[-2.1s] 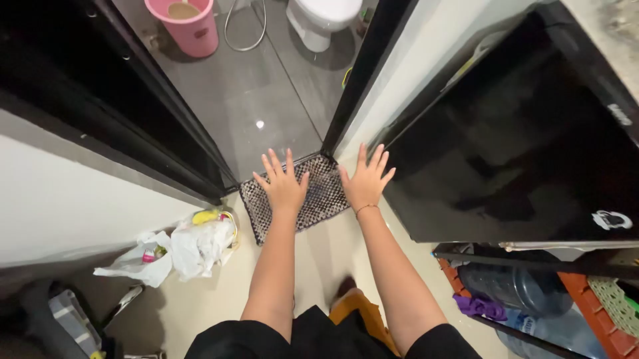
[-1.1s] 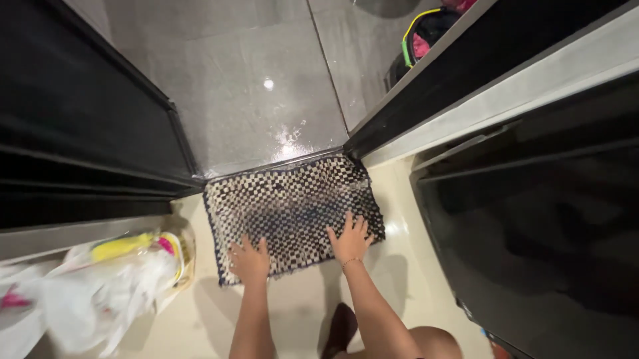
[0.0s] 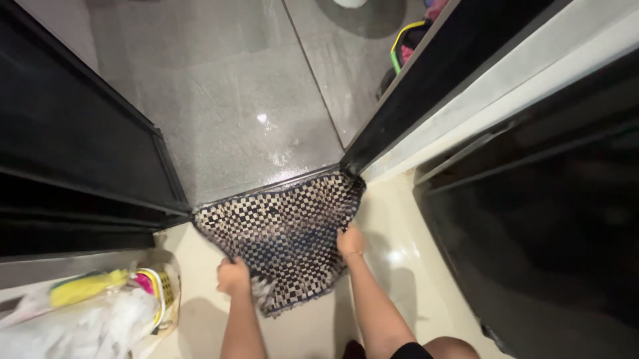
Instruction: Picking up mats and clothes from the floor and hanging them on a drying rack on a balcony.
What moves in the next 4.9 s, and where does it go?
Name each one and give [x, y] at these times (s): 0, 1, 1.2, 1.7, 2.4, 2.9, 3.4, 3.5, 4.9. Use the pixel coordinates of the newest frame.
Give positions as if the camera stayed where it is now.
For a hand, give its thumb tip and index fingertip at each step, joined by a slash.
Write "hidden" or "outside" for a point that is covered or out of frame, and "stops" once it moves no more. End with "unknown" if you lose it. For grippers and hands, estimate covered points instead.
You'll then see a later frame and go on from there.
black and beige checkered woven mat: [285, 239] outside outside outside outside outside outside outside outside
left hand: [238, 257]/[231, 262] [268, 275]/[250, 300] [251, 341]/outside outside outside outside outside outside outside
right hand: [339, 229]/[346, 228] [394, 317]/[416, 297] outside outside outside outside outside outside outside

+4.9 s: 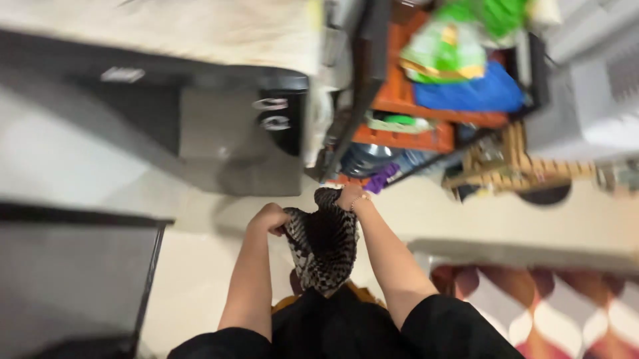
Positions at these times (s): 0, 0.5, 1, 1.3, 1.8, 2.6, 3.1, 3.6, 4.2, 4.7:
black and beige checkered woven mat: [321, 242] [385, 235] [489, 237] [527, 220] [566, 204] outside outside outside outside outside
left hand: [288, 220]/[282, 226] [385, 207]/[379, 208] [482, 204]/[472, 205] [536, 200]/[530, 195] [592, 184]/[590, 180] outside outside outside outside outside
right hand: [335, 203]/[344, 199] [413, 202]/[422, 204] [518, 213]/[527, 221] [564, 208]/[570, 219] [604, 202]/[614, 211] outside outside outside outside outside

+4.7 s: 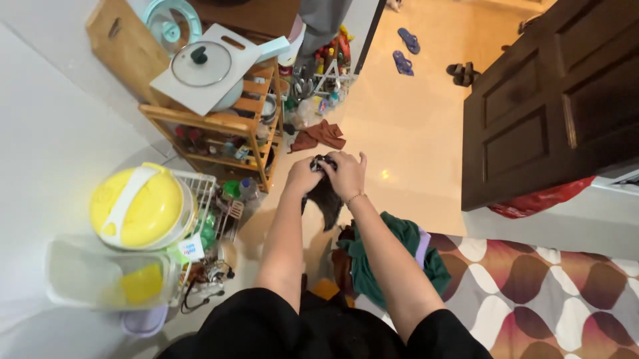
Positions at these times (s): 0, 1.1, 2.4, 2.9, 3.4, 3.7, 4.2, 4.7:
black and beige checkered woven mat: [323, 189] [387, 79] outside outside outside outside outside outside
left hand: [320, 169]/[318, 165] [390, 68]/[388, 75] outside outside outside outside outside outside
right hand: [322, 164]/[328, 161] [407, 62]/[408, 59] outside outside outside outside outside outside

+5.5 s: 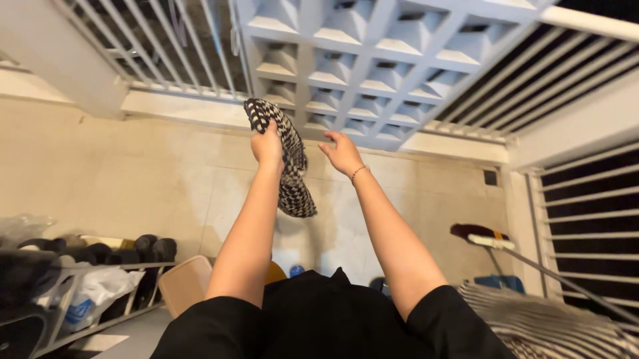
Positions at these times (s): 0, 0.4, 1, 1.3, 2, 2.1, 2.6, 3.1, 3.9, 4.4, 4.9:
black and beige checkered woven mat: [287, 158] [226, 130] [176, 81] [180, 89] [168, 76] [163, 67] [184, 5] [237, 18] outside [266, 82] [295, 117]
lilac wire clothes hanger: [183, 25] [183, 25] [183, 25] [183, 25] outside [196, 3] outside outside outside [232, 6] [291, 23]
left hand: [273, 120]/[274, 128] [194, 74]/[203, 78] [171, 69]/[178, 75] [170, 84]/[183, 89] [164, 62]/[177, 69] [157, 51]/[170, 54] outside outside outside [304, 21]/[291, 26] [273, 105]/[266, 100]
right hand: [319, 144]/[324, 133] [239, 84]/[244, 72] [194, 52]/[205, 46] [192, 48]/[211, 43] [195, 23]/[194, 24] [206, 42]/[206, 44] [232, 49]/[239, 60] outside outside [246, 6]/[256, 23] [305, 24]/[306, 41]

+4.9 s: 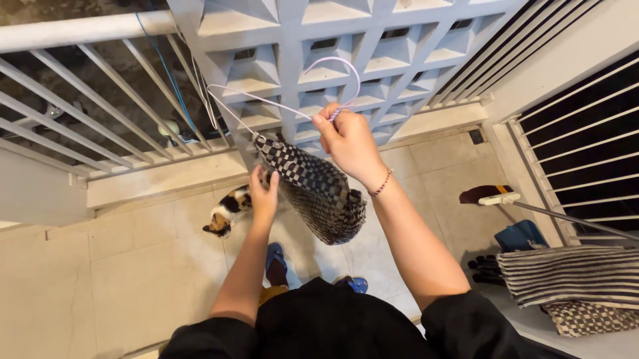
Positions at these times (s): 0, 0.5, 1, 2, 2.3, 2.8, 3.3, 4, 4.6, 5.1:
black and beige checkered woven mat: [315, 187] [323, 169] [268, 148] [250, 133] [231, 146] [242, 122] [198, 159] [169, 165] [161, 113] [163, 112]
lilac wire clothes hanger: [295, 113] [321, 96] [294, 114] [272, 96] [243, 76] [244, 81] [163, 109] [140, 103] [128, 72] [132, 84]
left hand: [275, 170]/[262, 164] [280, 138]/[275, 142] [214, 100]/[184, 95] [206, 131]/[184, 147] [173, 122]/[150, 144] [156, 129]/[141, 149] [118, 125]/[94, 125] [157, 125]/[165, 122] [141, 81]/[142, 78] [152, 89]/[134, 86]
right hand: [316, 115]/[321, 130] [347, 105]/[350, 120] [317, 113]/[324, 127] [299, 135]/[305, 123] [290, 113]/[295, 105] [331, 72]/[336, 72] [231, 122]/[230, 121] [204, 159]/[202, 137] [254, 152]/[255, 137] [241, 131]/[242, 114]

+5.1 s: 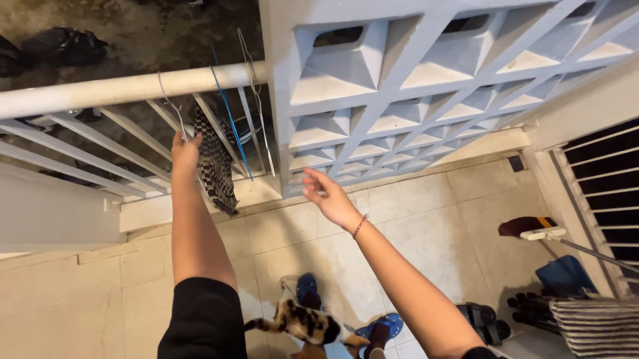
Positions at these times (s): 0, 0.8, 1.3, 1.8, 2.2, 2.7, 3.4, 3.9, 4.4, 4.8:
black and beige checkered woven mat: [214, 160] [228, 172] stops
black and white striped mat: [597, 327] [597, 327] [597, 327] [597, 327] [602, 331] [610, 335] [598, 298] [499, 260] [395, 223] [346, 204]
left hand: [202, 134]/[182, 128] [440, 220]/[436, 189] [596, 303]/[604, 274] [630, 357]/outside [604, 349]/[608, 328] [611, 346]/[609, 326] [572, 280]/[555, 300] [489, 220]/[484, 231] [430, 220]/[430, 218] [361, 217]/[360, 206]
right hand: [304, 193]/[304, 172] [487, 223]/[514, 216] [619, 315]/outside [617, 350]/outside [595, 349]/outside [606, 349]/[604, 356] outside [631, 270]/[617, 270] [471, 237]/[471, 233] [383, 195]/[378, 186]

